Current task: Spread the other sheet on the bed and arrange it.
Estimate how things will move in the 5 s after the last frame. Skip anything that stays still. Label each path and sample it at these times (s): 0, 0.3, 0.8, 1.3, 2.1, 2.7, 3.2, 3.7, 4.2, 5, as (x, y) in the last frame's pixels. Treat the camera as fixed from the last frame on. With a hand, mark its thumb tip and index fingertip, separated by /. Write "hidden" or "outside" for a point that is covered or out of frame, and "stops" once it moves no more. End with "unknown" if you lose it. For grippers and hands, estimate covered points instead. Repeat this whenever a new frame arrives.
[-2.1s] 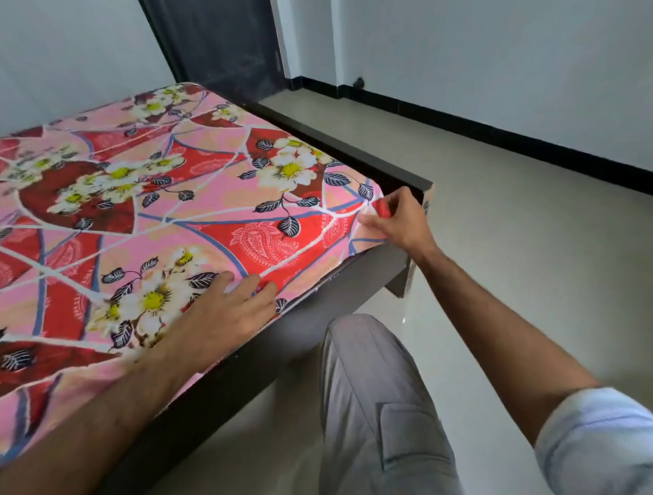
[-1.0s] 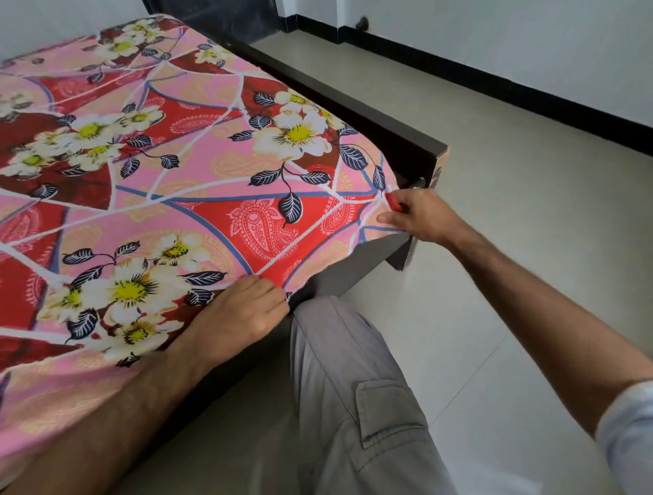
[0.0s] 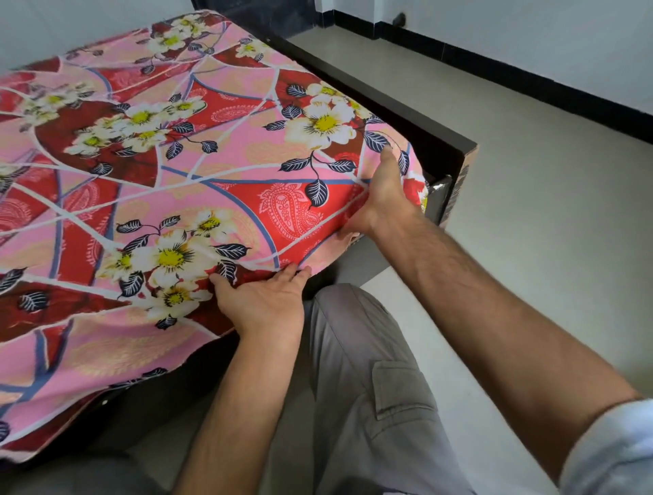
pink and red floral bedsheet: (184, 179) (180, 173) (173, 166) (175, 166) (208, 137) (184, 148) (190, 154) (194, 160) (197, 157) (200, 153)
left hand: (224, 263)/(269, 253) (224, 282)/(270, 273) (246, 252)/(257, 238) (268, 257)/(282, 256) (365, 212)/(365, 208) (292, 204)/(288, 186) (309, 211)/(316, 214) (315, 216)/(310, 232) (319, 238)/(351, 223) (319, 240)/(321, 226)
right hand: (386, 141)/(349, 183) (381, 160)/(344, 189) (375, 147)/(338, 169) (364, 177)/(360, 194) (391, 189)/(397, 182) (380, 185)/(390, 194) (424, 189)/(431, 196) (411, 207)/(419, 204) (384, 199)/(401, 159) (381, 174)/(391, 165)

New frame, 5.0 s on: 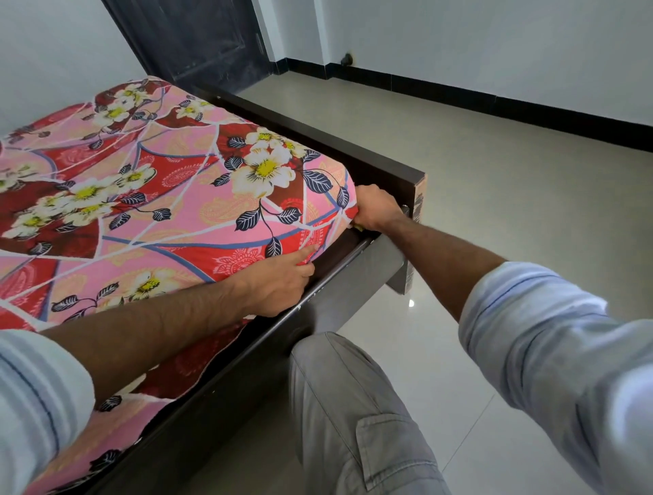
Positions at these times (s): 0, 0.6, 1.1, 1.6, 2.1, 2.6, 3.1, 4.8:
pink and red floral bedsheet: (143, 225) (163, 190) (149, 210) (143, 240) (165, 235) (196, 226) (120, 255) (58, 266)
left hand: (284, 292)/(284, 277) (342, 223)/(357, 192) (334, 243)/(343, 231) (316, 248)/(323, 240) (319, 263)/(325, 247) (208, 322)/(233, 315) (213, 360)/(235, 337) (192, 376)/(204, 354)
right hand: (338, 214)/(347, 203) (334, 206)/(329, 209) (350, 243)/(328, 262) (275, 275)/(277, 283) (397, 473)/(407, 464) outside (172, 377)/(172, 379) outside

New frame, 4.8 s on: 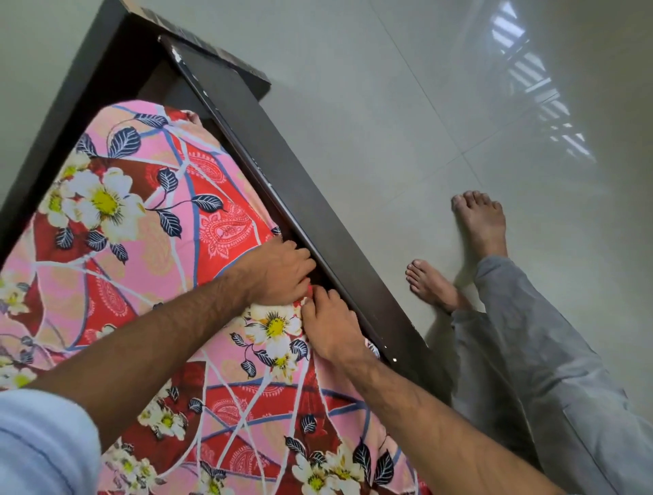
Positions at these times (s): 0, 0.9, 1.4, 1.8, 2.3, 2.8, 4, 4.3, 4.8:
pink and red floral bedsheet: (204, 362) (198, 340) (214, 378) (281, 423) outside outside outside (325, 494) (283, 446)
left hand: (313, 279)/(298, 272) (272, 220)/(253, 204) (354, 385)/(350, 366) (394, 414)/(380, 371) (398, 413)/(386, 369) (414, 436)/(391, 403) (417, 455)/(399, 410) (415, 425)/(396, 389) (421, 425)/(396, 397)
right hand: (427, 224)/(375, 223) (311, 305)/(320, 326) (421, 386)/(415, 375) (399, 434)/(407, 428) (450, 412)/(458, 418) outside/(452, 473) outside/(420, 453) (421, 456)/(416, 424) (420, 447)/(421, 442)

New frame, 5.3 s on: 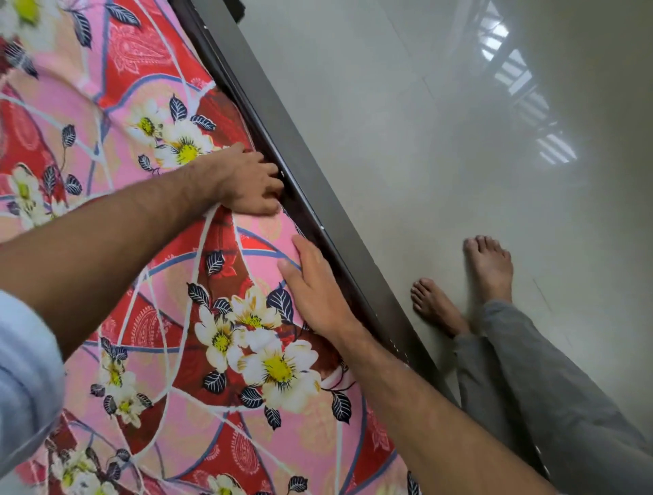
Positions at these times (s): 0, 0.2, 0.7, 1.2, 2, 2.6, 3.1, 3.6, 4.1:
pink and red floral bedsheet: (184, 286) (189, 284) (180, 287) (238, 387) outside outside outside outside outside
left hand: (285, 205)/(279, 187) (285, 204)/(271, 191) (287, 194)/(264, 188) (384, 415)/(381, 400) (420, 472)/(409, 422) (435, 487)/(420, 432) outside/(423, 457) unknown
right hand: (283, 259)/(296, 235) (279, 232)/(290, 224) (287, 255)/(296, 238) (417, 407)/(426, 396) outside outside outside unknown

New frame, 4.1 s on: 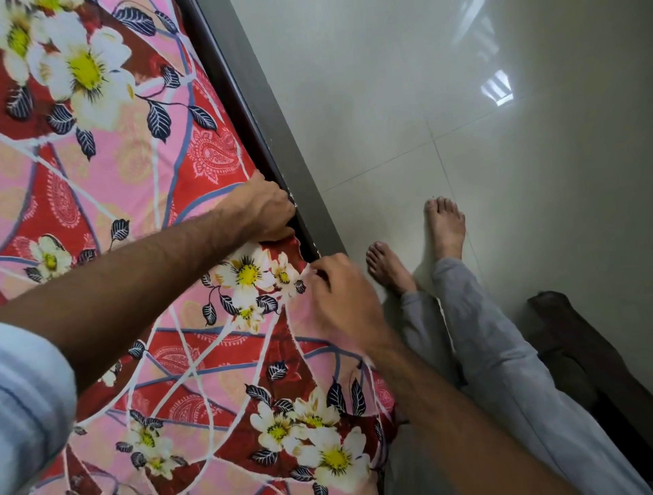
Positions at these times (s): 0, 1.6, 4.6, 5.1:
pink and red floral bedsheet: (179, 316) (218, 359) hidden hidden
left hand: (295, 231)/(271, 213) (353, 359)/(334, 342) unknown
right hand: (314, 272)/(312, 270) (342, 381)/(336, 367) unknown

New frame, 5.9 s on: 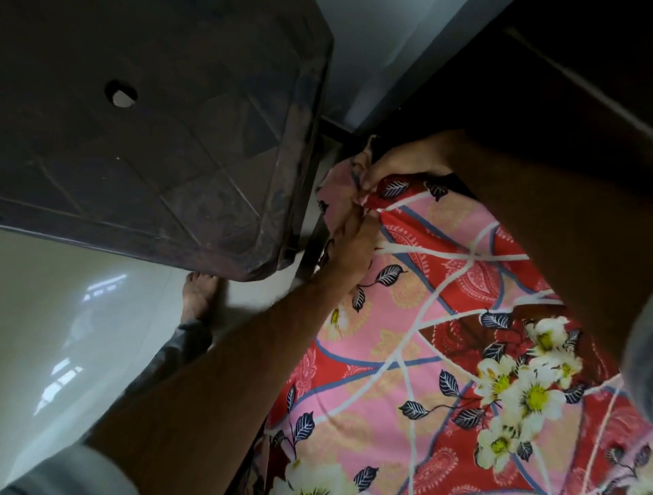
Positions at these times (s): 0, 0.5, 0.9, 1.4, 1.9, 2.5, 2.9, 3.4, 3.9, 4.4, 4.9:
pink and red floral bedsheet: (439, 347) (433, 324) (421, 330) (426, 339) (578, 408) (562, 445) (574, 419) (613, 405) (589, 384) (573, 396) (584, 390)
left hand: (378, 202)/(375, 208) (371, 183)/(390, 206) (369, 193)/(380, 219) (404, 168)/(400, 176) (445, 192)/(437, 190) (495, 236)/(506, 220) (572, 255)/(602, 250) outside/(618, 251) (608, 282)/(630, 268) (594, 287)/(579, 247) (589, 283)/(619, 246)
right hand: (362, 194)/(372, 203) (369, 184)/(388, 197) (375, 180)/(392, 189) (399, 167)/(398, 187) (508, 300)/(549, 276) (610, 323)/(624, 304) (631, 323)/(631, 326) (627, 280)/(618, 280) outside outside outside

